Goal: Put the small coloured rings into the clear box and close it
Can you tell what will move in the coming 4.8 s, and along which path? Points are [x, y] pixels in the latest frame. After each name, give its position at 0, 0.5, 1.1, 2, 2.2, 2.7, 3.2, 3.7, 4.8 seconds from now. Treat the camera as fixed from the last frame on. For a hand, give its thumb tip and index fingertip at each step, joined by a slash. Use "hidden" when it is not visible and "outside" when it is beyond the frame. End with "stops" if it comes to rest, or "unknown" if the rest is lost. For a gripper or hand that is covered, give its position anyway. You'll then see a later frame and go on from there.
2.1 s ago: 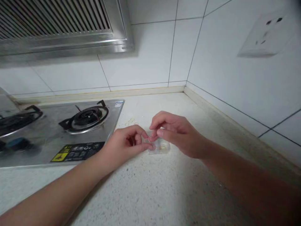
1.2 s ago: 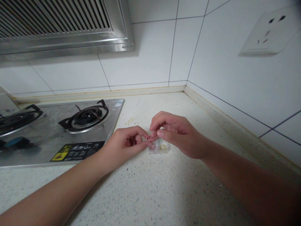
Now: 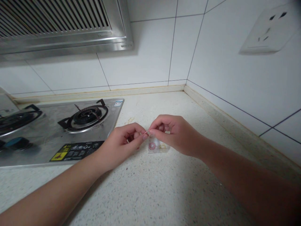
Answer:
small pink ring: [147, 132] [148, 131] [148, 133] [151, 141] [151, 147] hidden hidden hidden hidden
left hand: [147, 135]/[147, 139] [146, 135]/[144, 139] [148, 138]/[146, 139] [139, 133]/[138, 137] [139, 132]/[138, 137] [135, 128]/[136, 126] [130, 127]/[132, 118] [125, 124]/[127, 123] [126, 124]/[125, 126]
right hand: [151, 132]/[151, 133] [152, 130]/[152, 132] [152, 132]/[152, 133] [152, 141]/[154, 142] [153, 144]/[154, 146] [155, 135]/[155, 136] stops

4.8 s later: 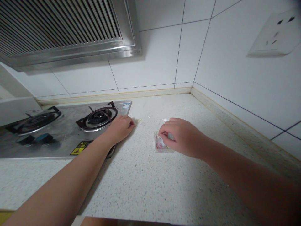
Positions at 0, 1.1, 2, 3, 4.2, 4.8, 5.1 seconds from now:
left hand: [134, 125]/[133, 126] [155, 132]/[157, 133] [156, 132]/[156, 135] [156, 132]/[155, 135] [155, 135]/[155, 136] [155, 135]/[156, 136] [156, 134]/[159, 136]

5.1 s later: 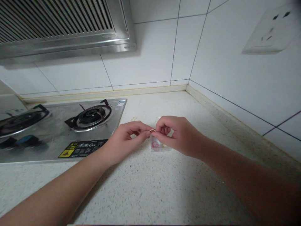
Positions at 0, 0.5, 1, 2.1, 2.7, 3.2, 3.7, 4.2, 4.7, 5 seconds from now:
left hand: [151, 132]/[155, 134] [151, 132]/[150, 135] [151, 134]/[148, 136] [151, 135]/[147, 136] [153, 136]/[149, 138] [151, 134]/[148, 135] stops
right hand: [154, 134]/[160, 135] [154, 135]/[159, 136] [153, 137]/[158, 137] [155, 135]/[156, 133] [154, 133]/[149, 133] [155, 131]/[155, 134] [154, 133]/[157, 135] [154, 134]/[159, 135] [153, 137]/[158, 135] [156, 131]/[152, 132]

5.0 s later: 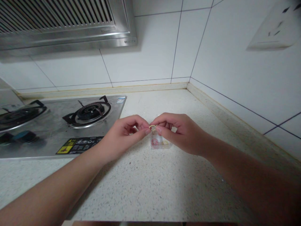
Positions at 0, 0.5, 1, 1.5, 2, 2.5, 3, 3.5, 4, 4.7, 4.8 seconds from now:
small yellow ring: [153, 127] [152, 128] [153, 128] [153, 129] [155, 126] [152, 127] [151, 126] [151, 129] [156, 124] [163, 133] [165, 136]
left hand: [150, 130]/[150, 132] [150, 131]/[150, 132] [151, 131]/[150, 133] [152, 132]/[150, 133] [150, 131]/[154, 124] [150, 129]/[153, 129] [150, 129]/[149, 132] [150, 131]/[146, 132] [151, 137]/[149, 134] [142, 130]/[141, 133] [140, 129]/[139, 132]
right hand: [156, 128]/[152, 129] [155, 129]/[155, 131] [154, 130]/[159, 131] [154, 131]/[159, 131] [153, 132]/[157, 132] [153, 131]/[155, 131] [154, 128]/[153, 129] [155, 133]/[158, 133] [158, 125]/[161, 126] [168, 134]/[166, 135] [171, 137]/[168, 137]

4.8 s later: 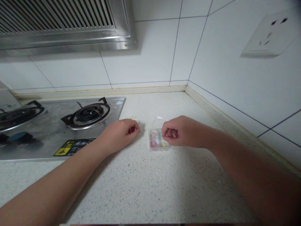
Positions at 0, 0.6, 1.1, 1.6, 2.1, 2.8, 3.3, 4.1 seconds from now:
left hand: [139, 131]/[138, 134] [136, 125]/[135, 127] [134, 124]/[138, 120] [135, 124]/[138, 122] [135, 126]/[135, 127] [147, 131]/[150, 128] [149, 130]/[151, 130] [151, 133]/[151, 132]
right hand: [169, 138]/[166, 139] [166, 133]/[161, 133] [166, 129]/[163, 129] [165, 132]/[161, 132] [165, 131]/[161, 129] [161, 132]/[159, 131] [155, 134]/[154, 134] [156, 130]/[154, 132]

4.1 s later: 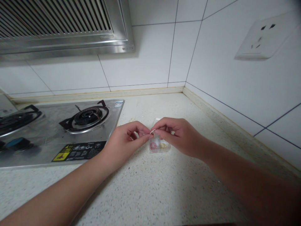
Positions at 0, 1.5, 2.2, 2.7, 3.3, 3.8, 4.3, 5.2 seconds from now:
right hand: [156, 132]/[153, 134] [155, 134]/[157, 135] [154, 137]/[160, 136] [156, 133]/[155, 131] [156, 133]/[159, 134] stops

